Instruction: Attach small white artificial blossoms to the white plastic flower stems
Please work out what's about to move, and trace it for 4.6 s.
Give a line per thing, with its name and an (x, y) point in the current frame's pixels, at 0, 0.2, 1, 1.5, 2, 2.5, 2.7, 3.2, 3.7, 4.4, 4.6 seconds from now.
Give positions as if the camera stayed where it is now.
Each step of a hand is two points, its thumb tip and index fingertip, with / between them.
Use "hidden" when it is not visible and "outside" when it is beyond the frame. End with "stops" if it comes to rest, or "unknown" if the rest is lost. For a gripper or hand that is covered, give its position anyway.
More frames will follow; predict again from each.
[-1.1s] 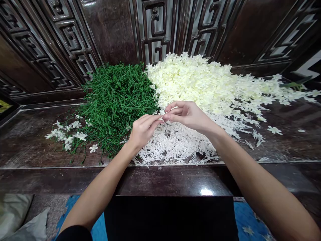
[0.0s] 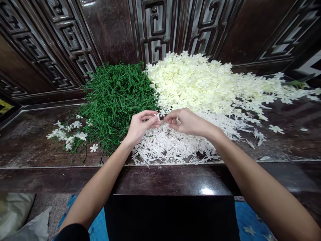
small white artificial blossom: (157, 117) (158, 117) (161, 117) (161, 118) (160, 118) (162, 118) (160, 120) (163, 114) stops
thin green plastic stem: hidden hidden hidden hidden hidden hidden hidden (154, 119) (159, 116) stops
left hand: (161, 117)/(158, 115) (160, 117)/(159, 114) (165, 120)/(163, 115) (163, 119)/(162, 115) (163, 119)/(162, 114) (163, 119)/(159, 115) (162, 119)/(158, 116) (153, 124)/(156, 127) (155, 116)/(158, 117) stops
right hand: (168, 126)/(163, 124) (169, 124)/(164, 124) (163, 119)/(163, 117) (164, 118)/(162, 119) (162, 117)/(162, 120) (157, 125)/(153, 112) (157, 123)/(158, 120) (162, 118)/(163, 116) (163, 116)/(161, 118) (162, 116)/(160, 118) (166, 117)/(161, 123)

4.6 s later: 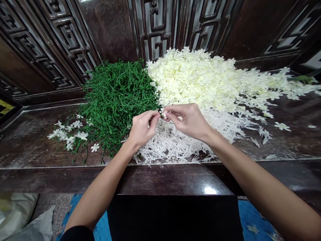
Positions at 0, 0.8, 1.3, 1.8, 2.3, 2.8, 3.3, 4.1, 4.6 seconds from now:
left hand: (158, 117)/(161, 118) (156, 118)/(161, 119) (158, 119)/(160, 124) (155, 121)/(162, 122) (158, 116)/(161, 116) (163, 117)/(164, 118) (162, 117)/(163, 118) (156, 110)/(157, 120) (156, 112)/(156, 117)
right hand: (167, 115)/(163, 122) (165, 118)/(161, 123) (164, 120)/(158, 125) (161, 122)/(164, 128) (168, 115)/(165, 110) (162, 121)/(158, 111) (165, 115)/(162, 111) (165, 121)/(162, 120) (162, 122)/(161, 122)

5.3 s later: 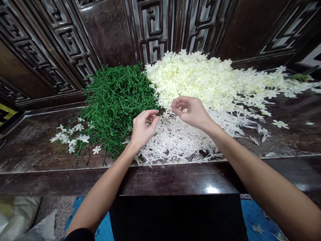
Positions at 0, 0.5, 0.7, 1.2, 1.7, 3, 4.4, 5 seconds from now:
small white artificial blossom: (173, 107) (156, 117) (158, 117) (160, 117) (158, 117) (162, 119) (160, 117) (161, 116)
left hand: (159, 118)/(160, 113) (152, 115)/(156, 115) (157, 118)/(159, 114) (160, 116)/(159, 117) (162, 120)/(160, 116) (164, 122)/(164, 115) (163, 117)/(151, 118) (160, 116)/(151, 117)
right hand: (171, 110)/(170, 109) (168, 126)/(163, 124) (166, 129)/(159, 126) (168, 122)/(163, 122) (166, 115)/(164, 114) (165, 117)/(161, 119) (159, 121)/(158, 119) (160, 122)/(158, 118)

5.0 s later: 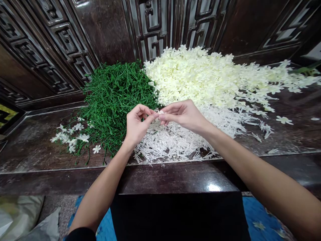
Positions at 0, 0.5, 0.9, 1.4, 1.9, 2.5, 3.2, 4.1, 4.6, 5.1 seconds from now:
small white artificial blossom: (160, 114) (168, 105) (167, 106) (164, 112) (162, 111) (161, 112) (162, 111) (161, 114) (162, 114) (160, 111)
left hand: (159, 114)/(150, 116) (154, 130)/(156, 128) (154, 125)/(157, 123) (155, 117)/(156, 114) (157, 114)/(156, 116) (159, 114)/(158, 115) (159, 115)/(159, 116) (157, 117)/(158, 116) (154, 118)/(159, 118) (154, 114)/(157, 113)
right hand: (158, 120)/(157, 116) (164, 109)/(166, 109) (164, 111)/(166, 110) (159, 116)/(161, 115) (160, 115)/(159, 114) (163, 114)/(159, 117) (160, 115)/(158, 116) (165, 116)/(160, 120) (159, 119)/(159, 122) (163, 108)/(163, 108)

